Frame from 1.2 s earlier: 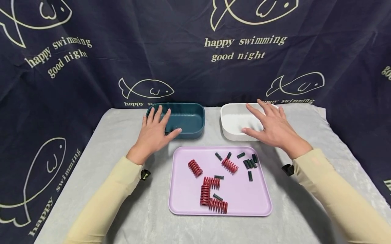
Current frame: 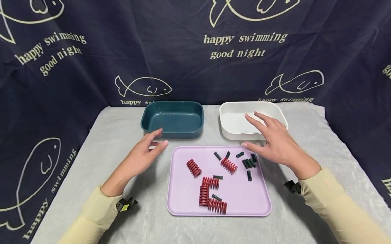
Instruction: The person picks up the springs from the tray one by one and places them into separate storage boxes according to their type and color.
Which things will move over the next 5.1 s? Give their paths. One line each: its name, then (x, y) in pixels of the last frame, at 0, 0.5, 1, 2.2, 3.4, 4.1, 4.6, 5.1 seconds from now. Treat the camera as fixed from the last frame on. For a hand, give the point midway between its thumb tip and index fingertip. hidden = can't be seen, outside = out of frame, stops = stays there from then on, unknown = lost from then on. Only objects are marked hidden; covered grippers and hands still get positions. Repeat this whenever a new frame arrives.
large red spring: (229, 165) (229, 165) (229, 165) (229, 165) (230, 165) (234, 152) (238, 133) (241, 114)
left hand: (168, 136) (171, 149) (173, 157) (175, 168) stops
right hand: (249, 131) (245, 138) (239, 147) (230, 161) (230, 168) (235, 153) (242, 132) (244, 113)

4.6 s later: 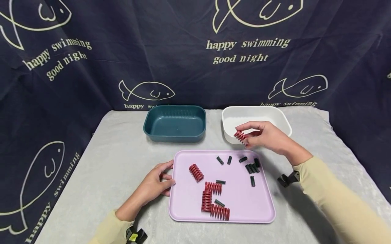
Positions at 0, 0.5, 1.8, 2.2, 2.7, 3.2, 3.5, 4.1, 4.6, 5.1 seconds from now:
large red spring: (241, 138) (244, 119) (244, 125) stops
right hand: (245, 136) (247, 117) (246, 123) (247, 123) (253, 120) (256, 125) (258, 134) (267, 155) (271, 165) (267, 171)

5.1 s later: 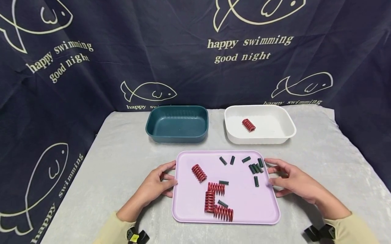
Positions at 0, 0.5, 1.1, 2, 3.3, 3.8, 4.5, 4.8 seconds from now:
small dark green spring: (223, 161) (223, 161) (223, 161) (223, 161) (223, 159) (213, 144) (188, 124) (181, 120)
left hand: (180, 173) (183, 163) (209, 158) (229, 159) (227, 161) (218, 147) (192, 125) (184, 121)

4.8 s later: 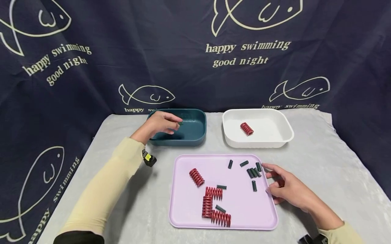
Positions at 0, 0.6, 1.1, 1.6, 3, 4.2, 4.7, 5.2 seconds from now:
small dark green spring: (179, 123) (178, 126) (177, 129) (176, 130) hidden (176, 132) stops
left hand: (183, 124) (182, 126) (182, 128) (181, 131) (216, 140) (240, 165) (243, 166) (239, 166)

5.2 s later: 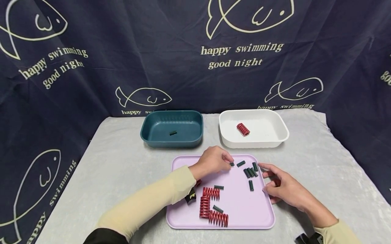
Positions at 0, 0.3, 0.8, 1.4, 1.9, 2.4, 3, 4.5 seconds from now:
small dark green spring: (232, 164) (231, 163) (229, 160) (217, 145) (203, 132) (190, 126) (176, 126) (166, 131)
left hand: (235, 166) (234, 165) (231, 161) (221, 145) (209, 132) (195, 126) (180, 126) (170, 129)

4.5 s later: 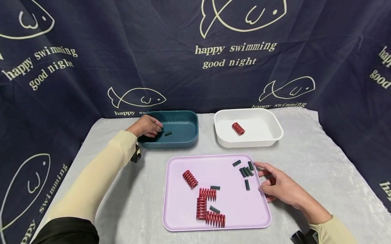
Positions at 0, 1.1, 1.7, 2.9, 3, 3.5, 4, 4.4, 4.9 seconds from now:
small dark green spring: (236, 163) (236, 163) (236, 163) (239, 163) (239, 163) (237, 163) (239, 162) (232, 152) (216, 137)
left hand: (164, 130) (217, 134) (238, 155) (245, 161) (245, 160) (242, 159) (243, 160) (237, 152) (222, 137)

